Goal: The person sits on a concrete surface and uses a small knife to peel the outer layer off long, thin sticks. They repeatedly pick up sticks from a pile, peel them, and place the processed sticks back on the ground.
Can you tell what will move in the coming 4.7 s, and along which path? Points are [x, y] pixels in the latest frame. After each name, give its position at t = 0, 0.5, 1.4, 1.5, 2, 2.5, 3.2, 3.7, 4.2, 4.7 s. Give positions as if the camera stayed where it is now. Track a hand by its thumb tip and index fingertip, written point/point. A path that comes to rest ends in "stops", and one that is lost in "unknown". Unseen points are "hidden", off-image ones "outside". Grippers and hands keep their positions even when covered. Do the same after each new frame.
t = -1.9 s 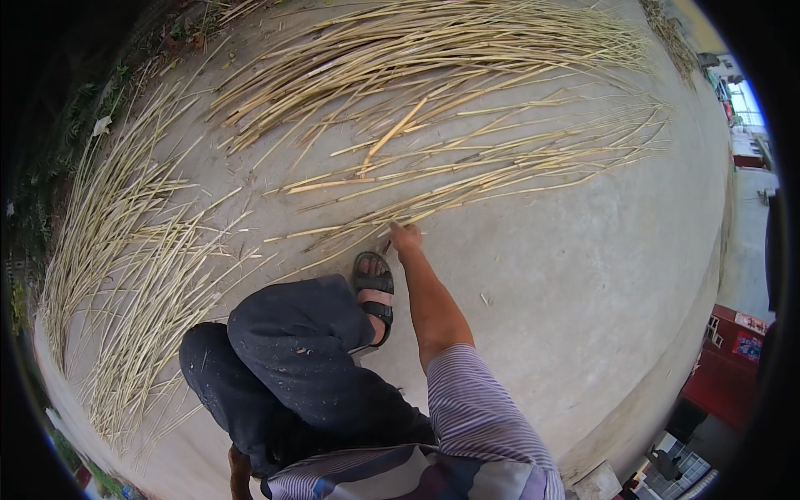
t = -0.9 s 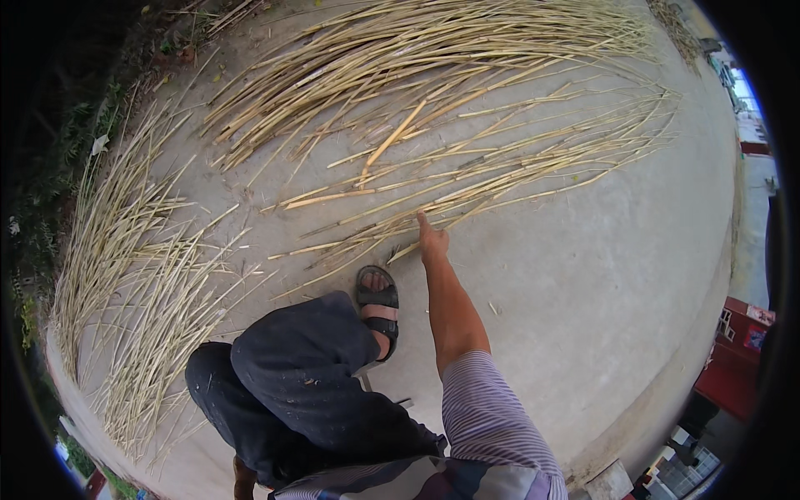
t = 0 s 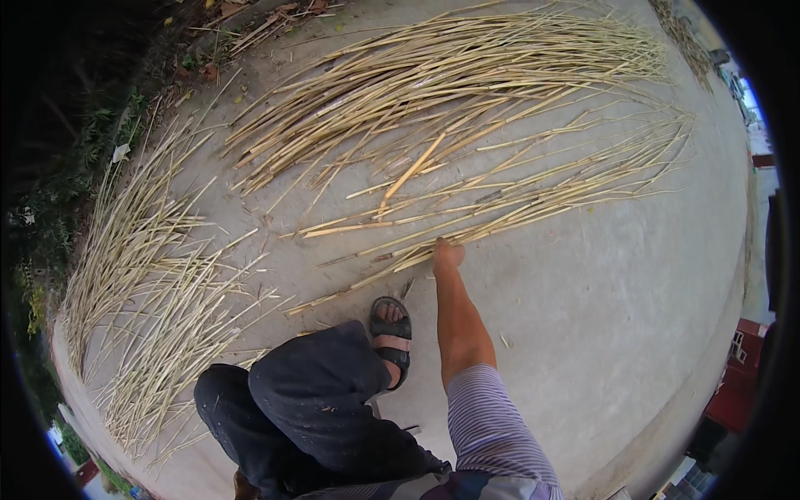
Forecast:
small knife with cloth-wrapped handle: hidden hidden outside outside hidden hidden [285, 490] [268, 436] [283, 417] [262, 437]
small bunch of long thin sticks: [515, 214] [504, 187] [465, 205] [454, 210] [472, 207] [457, 211] [463, 198] [497, 219] stops
left hand: [254, 472]/[252, 464] [254, 477]/[253, 469] [268, 479]/[263, 480] [270, 480]/[264, 480] [268, 475]/[265, 468] [274, 473]/[270, 465] [280, 467]/[275, 469] [268, 432]/[274, 433] [286, 416]/[294, 418] [253, 431]/[260, 427]
right hand: [437, 238]/[443, 240] [426, 220]/[438, 223] [413, 238]/[417, 232] [392, 255]/[390, 243] [353, 293]/[350, 289] [370, 285]/[366, 279] [400, 236]/[395, 222] [447, 346]/[453, 330] [478, 348]/[478, 343] [452, 347]/[457, 337]

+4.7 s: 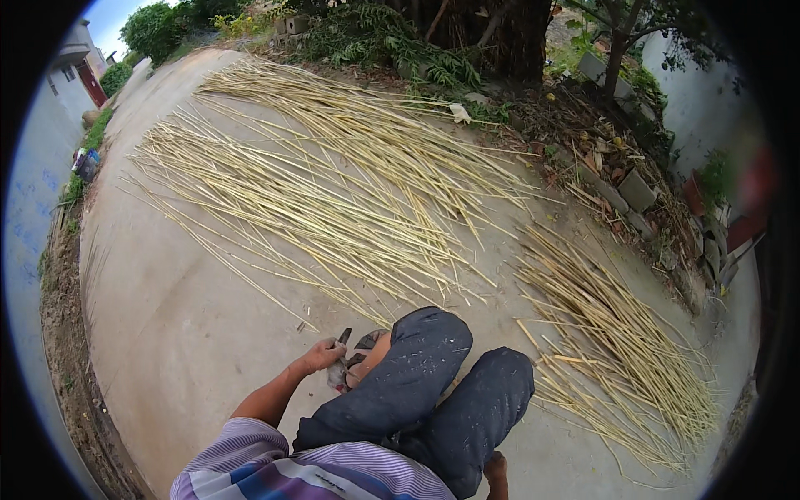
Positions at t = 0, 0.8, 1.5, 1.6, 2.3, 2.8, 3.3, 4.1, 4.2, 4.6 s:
small knife with cloth-wrapped handle: [339, 356] [486, 368] [541, 409] [557, 420] [515, 460] [512, 452] [484, 461] [467, 454] stops
left hand: [347, 347]/[345, 351] [494, 377]/[498, 358] [453, 337]/[450, 337] [441, 319]/[439, 322] [373, 365]/[371, 363] [355, 383]/[349, 381] [313, 387]/[316, 382] [303, 389]/[306, 383] [304, 389]/[306, 383] [313, 389]/[315, 383]
right hand: [483, 455]/[489, 453] [469, 413]/[483, 395] [522, 432]/[520, 422] [537, 431]/[535, 422] [493, 470]/[486, 475] [502, 460]/[493, 462] [470, 468]/[467, 467] [453, 462]/[451, 462] stops

